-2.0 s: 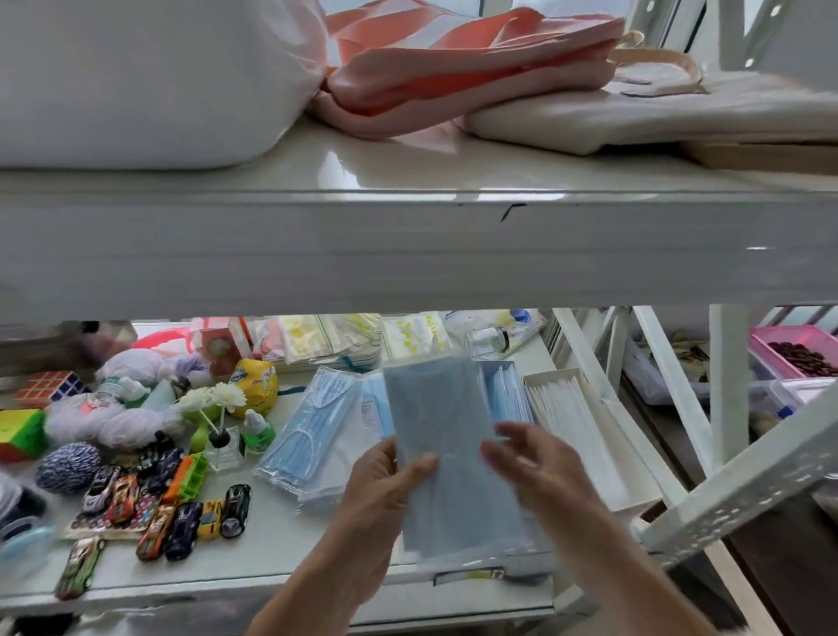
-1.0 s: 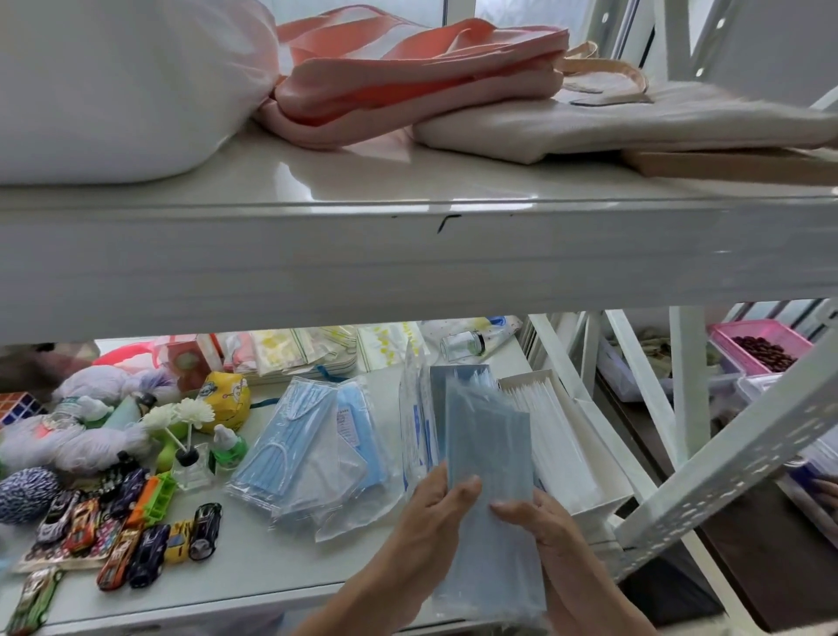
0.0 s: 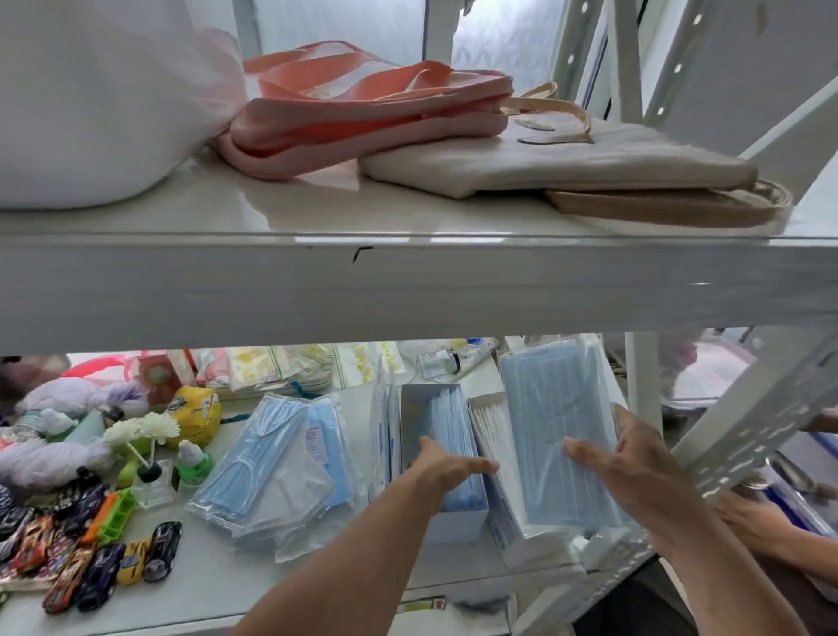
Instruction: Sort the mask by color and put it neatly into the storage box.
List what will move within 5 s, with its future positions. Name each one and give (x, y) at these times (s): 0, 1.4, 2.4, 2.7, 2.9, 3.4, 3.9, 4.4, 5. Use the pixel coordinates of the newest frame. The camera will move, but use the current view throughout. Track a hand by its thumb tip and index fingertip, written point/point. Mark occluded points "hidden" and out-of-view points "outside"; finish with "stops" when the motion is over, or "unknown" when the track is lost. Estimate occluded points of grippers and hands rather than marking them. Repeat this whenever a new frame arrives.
stack of wrapped blue masks: (563, 435) (425, 418) hidden hidden hidden hidden hidden hidden hidden
stack of wrapped blue masks: (254, 454) (254, 454) (280, 460) (274, 472) (271, 473) (278, 506) (292, 510) (299, 506) (471, 438)
stack of wrapped white masks: (292, 488) (292, 488) (282, 508) (262, 490) (241, 453) (204, 481) (215, 492) (240, 494) (273, 499)
left hand: (500, 463)/(418, 439) (448, 575)/(457, 566) (261, 480)/(254, 462) (250, 476)/(242, 449) (225, 450)/(239, 456) (229, 497)/(245, 483) (228, 489)/(250, 484) (235, 465)/(246, 473) (234, 452)/(243, 461)
right hand: (562, 440)/(566, 420) (431, 460)/(445, 407) (255, 476)/(295, 468) (265, 484)/(277, 470) (269, 492)/(275, 473) (297, 504)/(288, 497) (306, 502)/(305, 497) (307, 490)/(318, 481) (475, 413)/(484, 400)

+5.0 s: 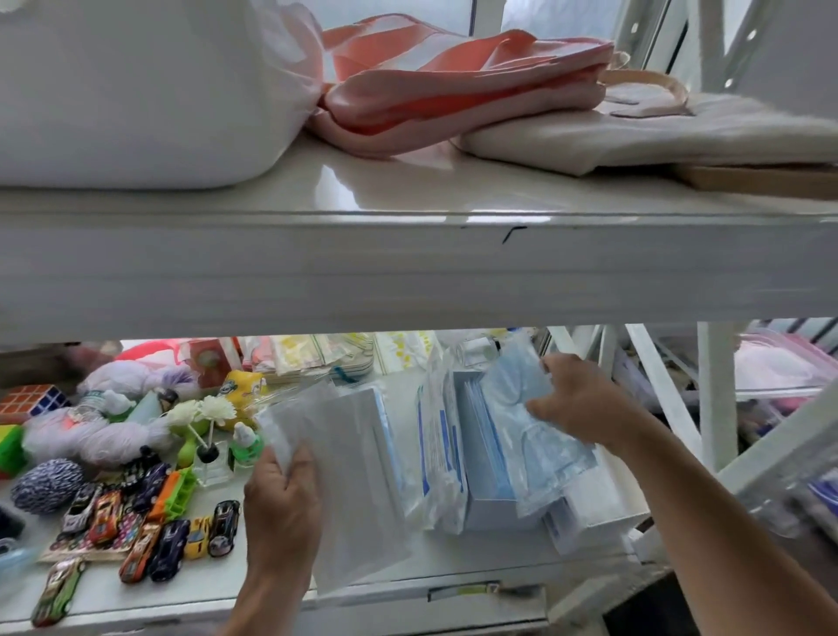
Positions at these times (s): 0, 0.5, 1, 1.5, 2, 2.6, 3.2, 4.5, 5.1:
stack of wrapped blue masks: (532, 426) (492, 434) (486, 461) hidden hidden hidden hidden hidden hidden
stack of wrapped white masks: (343, 483) (332, 489) (369, 489) (440, 486) (474, 511) (667, 432) (652, 427) (586, 426) hidden
open box of white masks: (600, 496) (600, 496) (600, 496) (600, 496) (600, 496) (600, 496) (574, 446) stops
left hand: (302, 435)/(307, 444) (294, 448)/(306, 451) (336, 444)/(349, 441) (409, 436)/(425, 442) (454, 456)/(470, 450) (364, 433)/(328, 414) (631, 553)/(602, 482) (578, 537)/(586, 484) (574, 524)/(595, 477)
right hand: (535, 401)/(544, 388) (478, 392)/(478, 386) (451, 383)/(458, 401) (450, 439)/(443, 439) (468, 489)/(454, 476) (663, 398)/(676, 376) (652, 396)/(646, 387) (580, 420)/(580, 436) (588, 415)/(577, 400)

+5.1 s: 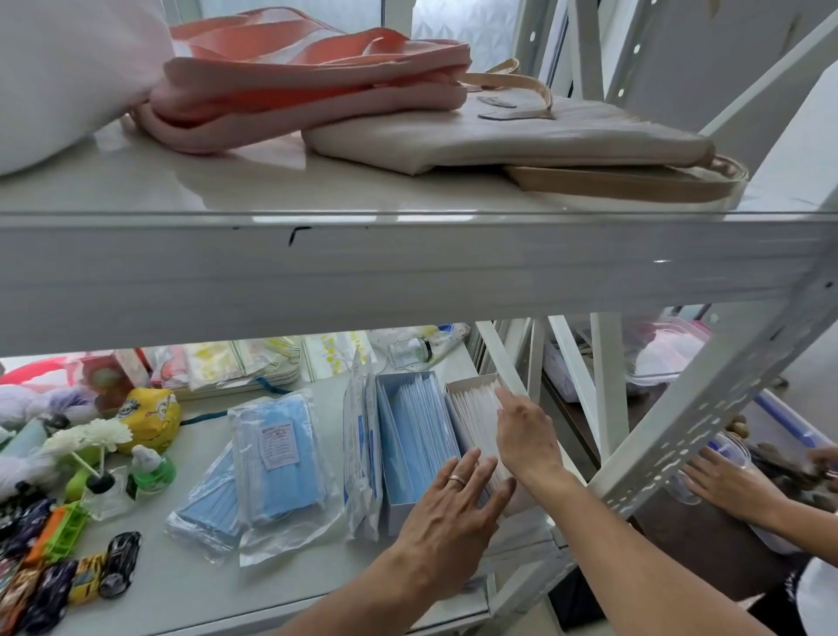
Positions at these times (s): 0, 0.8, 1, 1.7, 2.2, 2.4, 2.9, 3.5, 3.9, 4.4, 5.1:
stack of wrapped blue masks: (212, 501) (212, 501) (212, 501) (212, 501) (212, 501) (212, 501) (212, 501) (212, 501) (212, 501) (240, 469) (166, 457)
clear labelled pack of blue masks: (281, 466) (281, 466) (281, 466) (281, 466) (281, 466) (281, 466) (281, 466) (281, 466) (285, 443) hidden hidden
white and blue printed mask packs: (361, 449) (361, 449) (361, 449) (310, 466) (291, 463) (291, 464) (278, 447) (327, 448) (321, 449) (314, 464) (299, 466)
left hand: (491, 517)/(509, 469) (459, 470)/(439, 424) (453, 479)/(434, 433) (299, 489)/(271, 465) (243, 494)/(252, 510) (248, 488)/(253, 498) (287, 509)/(283, 501) (264, 504)/(252, 472) (278, 480)/(268, 477) (242, 490)/(209, 463) (174, 484)/(159, 459)
right hand: (507, 408)/(498, 394) (481, 397)/(488, 381) (446, 426)/(439, 414) (385, 453)/(379, 427) (333, 518)/(326, 494) (305, 509)/(331, 483) (273, 477)/(299, 464) (327, 479)/(332, 472) (319, 476)/(319, 472) (316, 486)/(332, 485) (313, 487)/(335, 470)

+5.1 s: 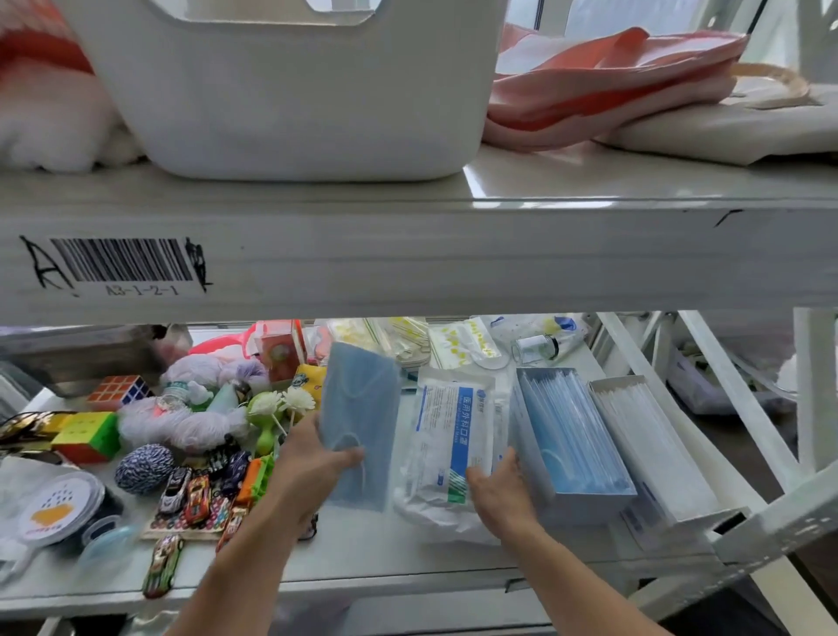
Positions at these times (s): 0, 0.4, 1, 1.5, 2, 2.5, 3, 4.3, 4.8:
stack of wrapped blue masks: (359, 426) (502, 525) (483, 438) (476, 405) (582, 382) (722, 379) (735, 388) (548, 449) (555, 446)
open box of blue masks: (571, 441) (571, 441) (571, 441) (571, 441) (571, 441) (580, 443) (569, 440) (569, 461) (569, 461)
left hand: (365, 451)/(349, 427) (435, 487)/(439, 494) (471, 436)/(461, 418) (464, 409)/(461, 401) (528, 389)/(535, 384) (617, 433)/(529, 410) (622, 421)/(537, 410) (629, 598)/(578, 493) (601, 596)/(581, 500)
right hand: (469, 469)/(484, 456) (496, 443)/(444, 488) (476, 455)/(472, 431) (469, 428)/(474, 409) (570, 378)/(579, 378) (693, 363)/(707, 360) (706, 379)/(717, 371) (540, 403)/(540, 403) (552, 404)/(554, 376)

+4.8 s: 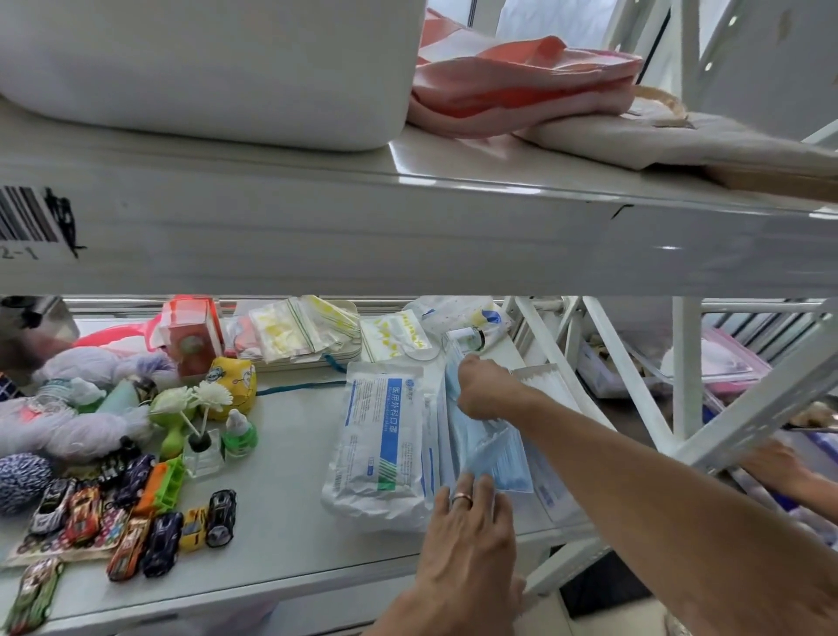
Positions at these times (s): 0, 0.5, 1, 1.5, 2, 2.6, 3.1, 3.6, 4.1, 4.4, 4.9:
stack of wrapped blue masks: (478, 430) (463, 416) hidden hidden hidden hidden hidden hidden hidden hidden hidden
open box of blue masks: (488, 452) (488, 452) (488, 452) (495, 428) (497, 426) (489, 430) stops
left hand: (516, 566)/(500, 479) (543, 616)/(510, 566) (500, 515)/(495, 484) (507, 457)/(500, 406) (509, 469)/(493, 418) (549, 487)/(551, 455) (556, 488)/(558, 438) (568, 484)/(572, 431) (589, 493)/(584, 426) (395, 416)/(371, 402) (365, 452)/(363, 458)
right hand: (476, 391)/(479, 365) (453, 424)/(479, 373) (493, 407)/(497, 391) (507, 459)/(506, 429) (510, 458)/(512, 426) (569, 446)/(575, 434) (577, 436)/(572, 418) (585, 444)/(585, 411) (604, 458)/(589, 422) (603, 443)/(578, 414) (457, 504)/(458, 460)

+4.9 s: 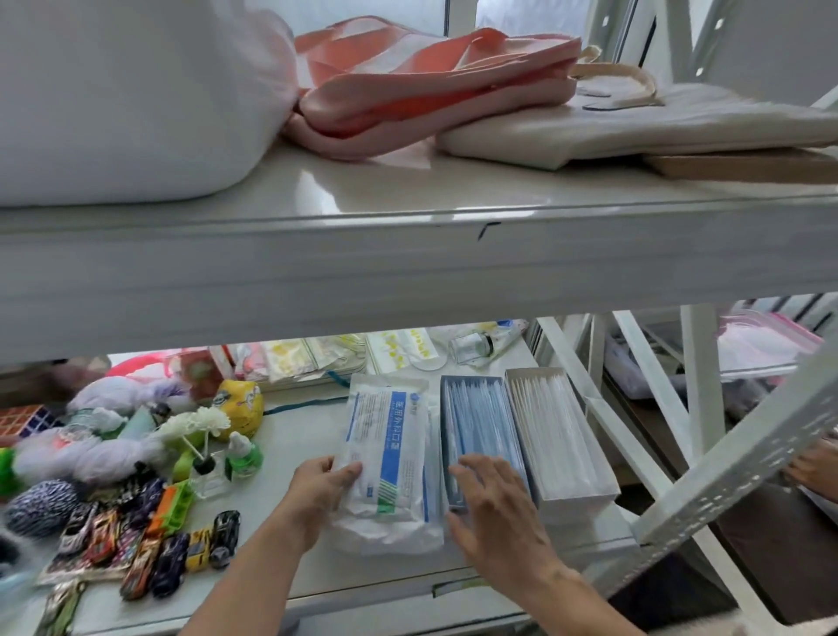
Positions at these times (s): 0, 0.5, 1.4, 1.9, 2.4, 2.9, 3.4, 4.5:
white and blue printed mask packs: (389, 456) (390, 459) (378, 469) (377, 457) (375, 463) (372, 462) (363, 455) (370, 465)
open box of blue masks: (482, 443) (482, 443) (462, 453) (462, 453) (456, 452) stops
open box of white masks: (560, 439) (560, 439) (530, 436) (531, 437) (523, 434) (520, 432) (520, 434) (526, 441)
left hand: (360, 470)/(360, 477) (363, 461)/(359, 452) (385, 553)/(344, 450) (385, 545)/(364, 466) (375, 563)/(365, 482) (363, 563)/(357, 486) (449, 550)/(423, 455) (342, 498)/(314, 480)
right hand: (451, 526)/(452, 479) (559, 432)/(581, 410) (556, 428)/(555, 412) (563, 461)/(556, 414) (538, 456)/(539, 411) (523, 521)/(540, 442) (535, 515)/(543, 448) (572, 478)/(548, 446)

